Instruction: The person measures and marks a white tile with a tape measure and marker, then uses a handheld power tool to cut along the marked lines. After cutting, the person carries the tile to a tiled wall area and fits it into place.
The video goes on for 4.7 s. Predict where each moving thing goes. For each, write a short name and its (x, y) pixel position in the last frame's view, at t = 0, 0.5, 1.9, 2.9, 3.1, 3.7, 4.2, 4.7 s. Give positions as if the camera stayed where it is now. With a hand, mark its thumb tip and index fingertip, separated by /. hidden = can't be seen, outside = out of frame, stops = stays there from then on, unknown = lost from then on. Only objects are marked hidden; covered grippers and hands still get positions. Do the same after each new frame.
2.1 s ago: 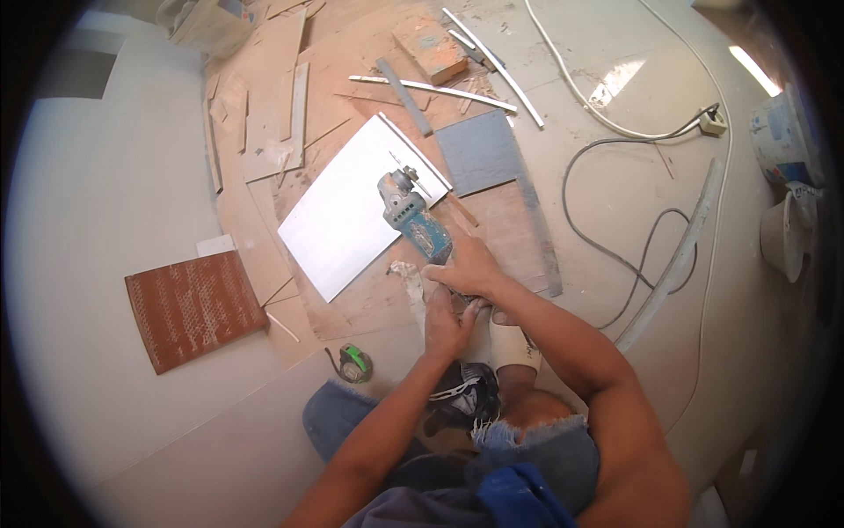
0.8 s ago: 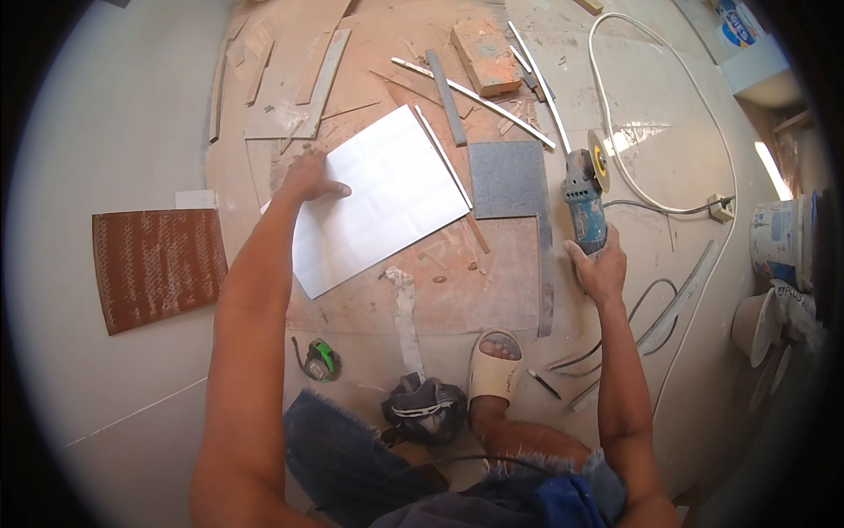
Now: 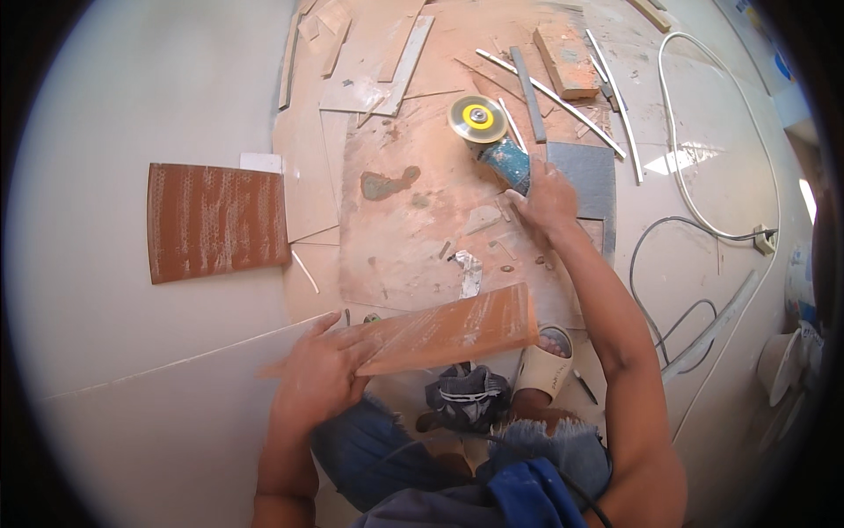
blue angle grinder: (500, 153) (430, 179) (566, 272) hidden hidden hidden hidden hidden
white embossed wall tile: (425, 335) (399, 348) outside outside outside outside outside outside
left hand: (364, 369)/(373, 343) (372, 383)/(378, 359) (303, 460)/(287, 411) outside outside outside outside outside
right hand: (515, 195)/(536, 159) (492, 202)/(510, 168) outside outside outside outside outside outside

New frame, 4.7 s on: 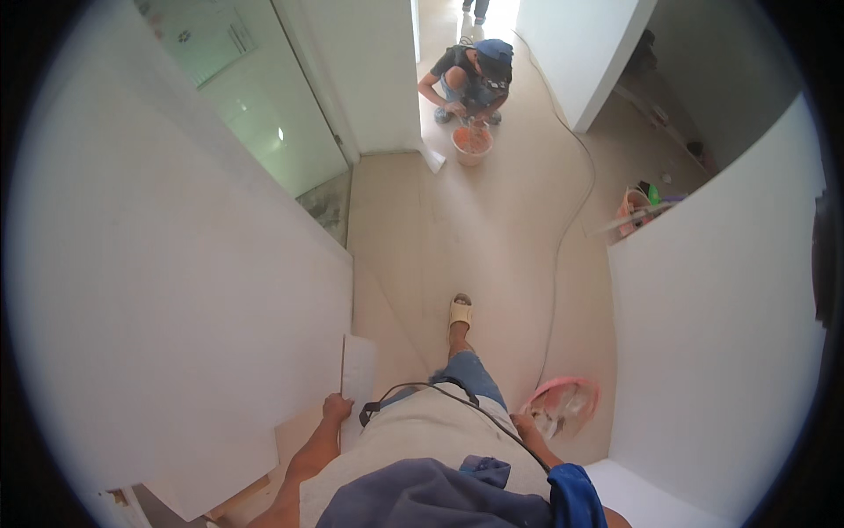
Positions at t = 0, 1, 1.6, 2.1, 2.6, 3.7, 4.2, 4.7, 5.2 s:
white embossed wall tile: (356, 380) (363, 260) (315, 209) (276, 237) (242, 262) (144, 287) (124, 276) (112, 270) (111, 272)
left hand: (354, 403)/(341, 403) (373, 283)/(370, 295) (336, 218)/(338, 230) (306, 232)/(313, 241) (254, 254)/(266, 262) (155, 293)/(159, 300) (123, 285)/(129, 294) (117, 276)/(122, 286) (109, 275)/(114, 284)
right hand: (505, 417)/(506, 421) (487, 200)/(490, 208) (332, 112)/(332, 115) (293, 136)/(282, 128) (267, 156)/(272, 153) (141, 275)/(132, 276) (150, 266)/(154, 264) (106, 261)/(105, 263) (111, 261)/(117, 270)

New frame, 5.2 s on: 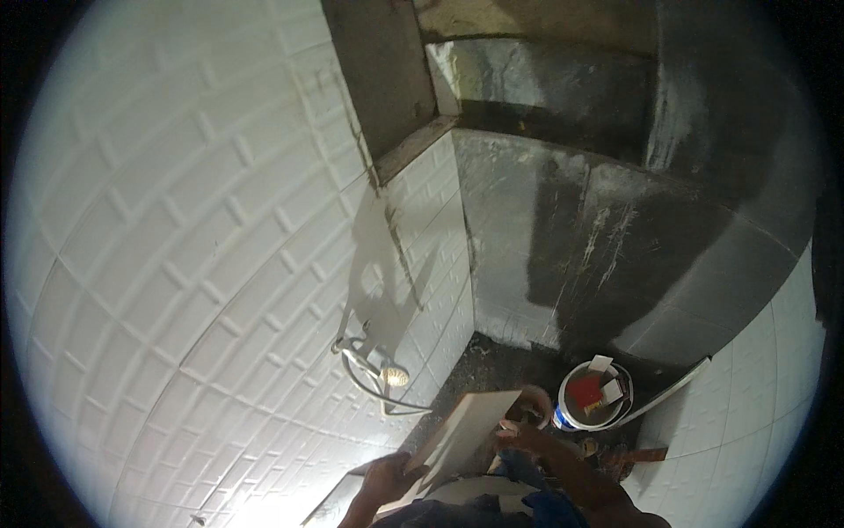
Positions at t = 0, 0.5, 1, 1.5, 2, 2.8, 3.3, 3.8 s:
white embossed wall tile: (462, 438) (457, 375) (460, 274) (425, 117) (398, 95) (388, 105) (384, 111) (380, 111)
left hand: (425, 467)/(408, 467) (422, 424)/(404, 411) (425, 330)/(407, 327) (419, 72)/(381, 49) (410, 48)/(385, 35) (400, 68)/(374, 49) (393, 79)/(376, 55) (376, 80)/(364, 60)
right hand: (492, 438)/(486, 423) (495, 369)/(472, 355) (526, 268)/(522, 262) (576, 232)/(580, 223) (581, 238)/(584, 229) (581, 243)/(585, 231) stops

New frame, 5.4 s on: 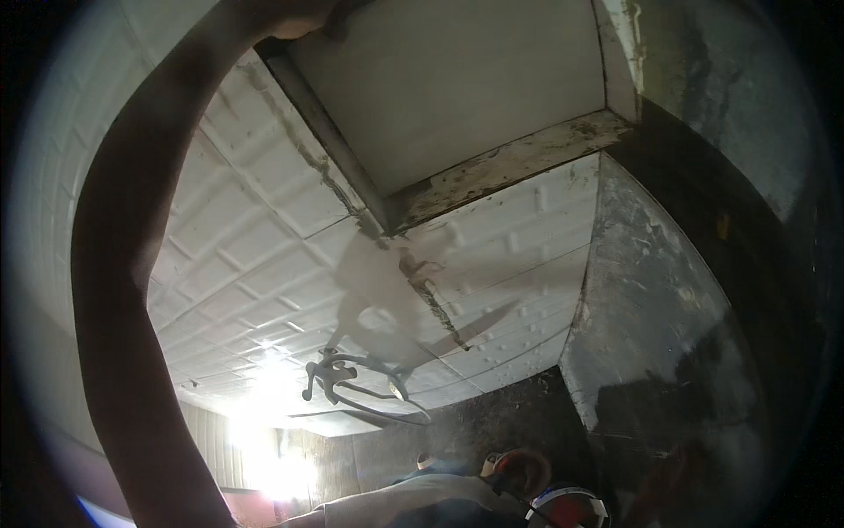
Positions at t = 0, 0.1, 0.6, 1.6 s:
white embossed wall tile: (455, 79) (445, 79) (454, 68) (462, 60)
left hand: (345, 35)/(328, 11) (336, 34)/(319, 12) (335, 38)/outside (302, 19)/(331, 7)

